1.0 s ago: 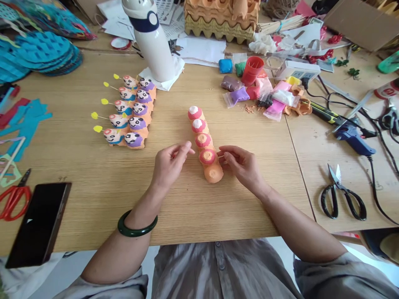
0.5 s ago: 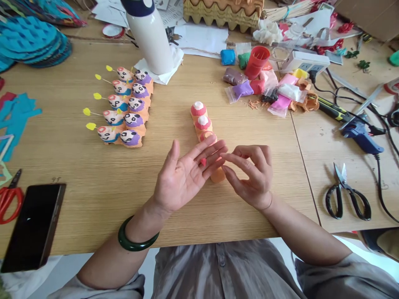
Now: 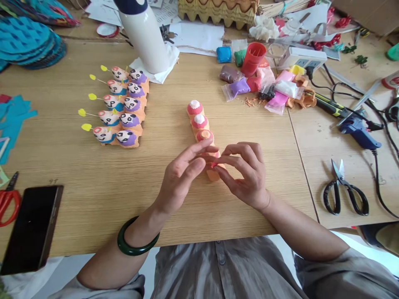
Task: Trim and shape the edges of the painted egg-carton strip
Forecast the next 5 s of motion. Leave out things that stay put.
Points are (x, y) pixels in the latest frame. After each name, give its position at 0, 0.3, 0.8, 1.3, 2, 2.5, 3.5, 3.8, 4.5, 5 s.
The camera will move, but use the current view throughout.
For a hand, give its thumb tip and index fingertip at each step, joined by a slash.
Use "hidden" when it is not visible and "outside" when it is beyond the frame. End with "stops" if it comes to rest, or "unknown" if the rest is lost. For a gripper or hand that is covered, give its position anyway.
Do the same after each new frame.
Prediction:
small piece of pink-red clay: (214, 165) (215, 162) (216, 162) (215, 163) (216, 161) (220, 159) (217, 163) (218, 161) (215, 160) (214, 161)
left hand: (202, 157)/(215, 145) (216, 160)/(216, 173) (216, 161)/(213, 172) (216, 161)/(211, 175) (215, 160)/(213, 172) (204, 152)/(206, 157) (220, 168)/(220, 160) (215, 163)/(216, 166) (212, 158)/(211, 169) (210, 158)/(201, 180)
right hand: (216, 163)/(217, 162) (216, 165)/(216, 162) (214, 167)/(214, 166) (215, 166)/(214, 166) (214, 166)/(214, 160) (220, 159)/(220, 160) (216, 161)/(222, 177) (219, 157)/(222, 173) (217, 163)/(217, 164) (217, 163)/(216, 164)

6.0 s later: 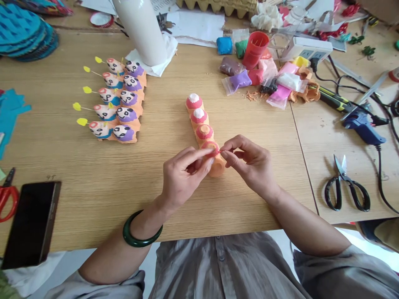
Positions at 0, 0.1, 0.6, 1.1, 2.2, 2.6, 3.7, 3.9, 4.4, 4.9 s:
orange egg-carton strip with pink bands: (204, 135) (204, 135) (204, 135) (204, 135) (204, 135) (204, 135) (206, 118) stops
small piece of pink-red clay: (217, 151) (218, 152) (216, 158) (217, 158) (223, 144) (225, 139) (225, 145) (225, 149) (219, 155) (219, 154)
left hand: (213, 158)/(219, 151) (216, 159)/(220, 147) (218, 163)/(221, 158) (221, 166)/(220, 150) (227, 160)/(225, 154) (191, 166)/(194, 164) (211, 148)/(202, 156) (213, 149)/(204, 159) (218, 153)/(208, 162) (220, 155)/(211, 160)
right hand: (219, 152)/(223, 154) (219, 153)/(221, 155) (218, 159)/(219, 166) (220, 163)/(220, 164) (222, 163)/(218, 165) (223, 137)/(229, 145) (228, 140)/(229, 145) (228, 152)/(226, 153) (224, 156)/(220, 158) (223, 155)/(222, 157)

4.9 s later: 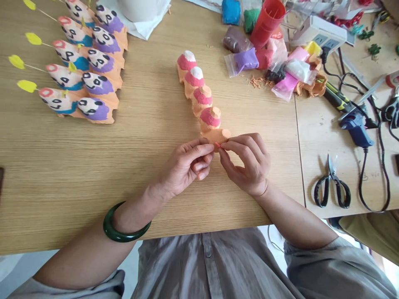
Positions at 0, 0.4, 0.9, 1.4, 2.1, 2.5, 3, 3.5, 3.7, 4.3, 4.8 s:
small piece of pink-red clay: (217, 145) (217, 147) (218, 150) (219, 144) (216, 145) (209, 147) (214, 146) (215, 149) (212, 150) (212, 146) (209, 146)
left hand: (219, 147)/(208, 153) (222, 146)/(205, 154) (221, 146)/(206, 156) (221, 142)/(211, 157) (223, 146)/(218, 150) (220, 148)/(205, 160) (222, 150)/(212, 154) (216, 141)/(205, 158) (215, 139)/(196, 160) (216, 149)/(206, 162) (217, 148)/(200, 164)
right hand: (221, 147)/(221, 149) (219, 147)/(219, 149) (231, 137)/(231, 131) (230, 140)/(223, 127) (226, 142)/(222, 128) (223, 149)/(218, 132) (224, 147)/(219, 130) (222, 148)/(218, 132) stops

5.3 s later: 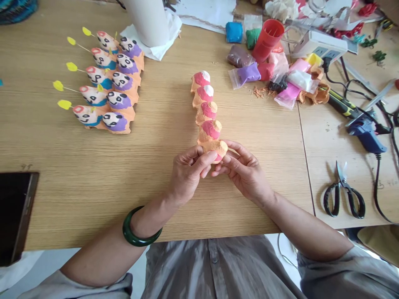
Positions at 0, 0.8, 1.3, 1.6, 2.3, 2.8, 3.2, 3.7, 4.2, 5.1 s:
orange egg-carton strip with pink bands: (208, 114) (207, 113) (209, 112) (209, 113) (208, 115) (215, 112) stops
small piece of pink-red clay: (218, 158) (217, 156) (218, 156) (213, 154) (208, 154) (217, 153) (212, 153) (209, 151) (217, 156) (216, 156)
left hand: (216, 151)/(201, 171) (213, 145)/(206, 168) (220, 150)/(210, 165) (224, 156)/(207, 170) (226, 157)/(208, 164) (223, 156)/(218, 159) (224, 157)/(205, 169) (225, 157)/(205, 164) (221, 149)/(206, 169) (209, 139)/(209, 169)
right hand: (225, 158)/(220, 143) (225, 156)/(220, 141) (226, 156)/(221, 140) (227, 157)/(221, 142) (226, 160)/(218, 144) (232, 153)/(225, 140) (230, 161)/(222, 142) (227, 164)/(221, 141) (229, 161)/(221, 141) (229, 157)/(221, 145)

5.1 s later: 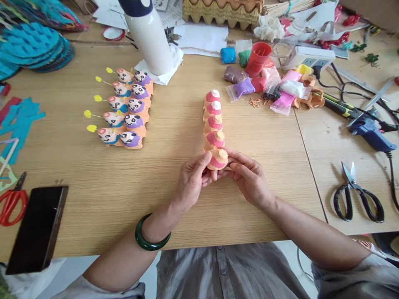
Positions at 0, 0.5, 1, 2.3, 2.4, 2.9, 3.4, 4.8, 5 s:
left hand: (209, 148)/(211, 175) (224, 165)/(211, 173) (224, 164)/(209, 174) (215, 153)/(211, 176) (214, 153)/(213, 176) (214, 154)/(213, 175) (220, 159)/(218, 175) (215, 154)/(217, 175) (216, 154)/(218, 176)

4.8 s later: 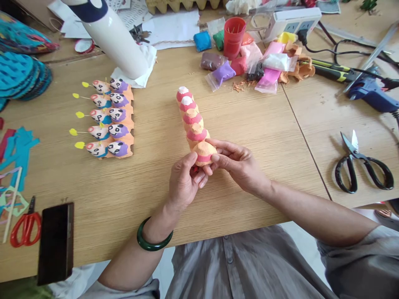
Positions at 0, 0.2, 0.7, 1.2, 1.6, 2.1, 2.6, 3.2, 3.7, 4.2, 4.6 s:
small piece of pink-red clay: (203, 158) (204, 159) (205, 155) (202, 160) (199, 171) stops
left hand: (197, 149)/(205, 169) (198, 148)/(207, 170) (198, 145)/(205, 164) (187, 139)/(188, 152) (179, 138)/(186, 149) (169, 142)/(185, 152) (165, 143)/(180, 151) (150, 150)/(164, 140) (167, 192)/(194, 176) (178, 196)/(194, 178) (197, 206)/(200, 203)
right hand: (212, 156)/(203, 141) (210, 157)/(206, 144) (217, 144)/(206, 140) (215, 155)/(201, 144) (220, 153)/(207, 148) (228, 143)/(215, 140) (231, 144)/(214, 137) (219, 137)/(216, 136) (204, 206)/(201, 199) (198, 198)/(197, 198) (195, 204)/(199, 200)

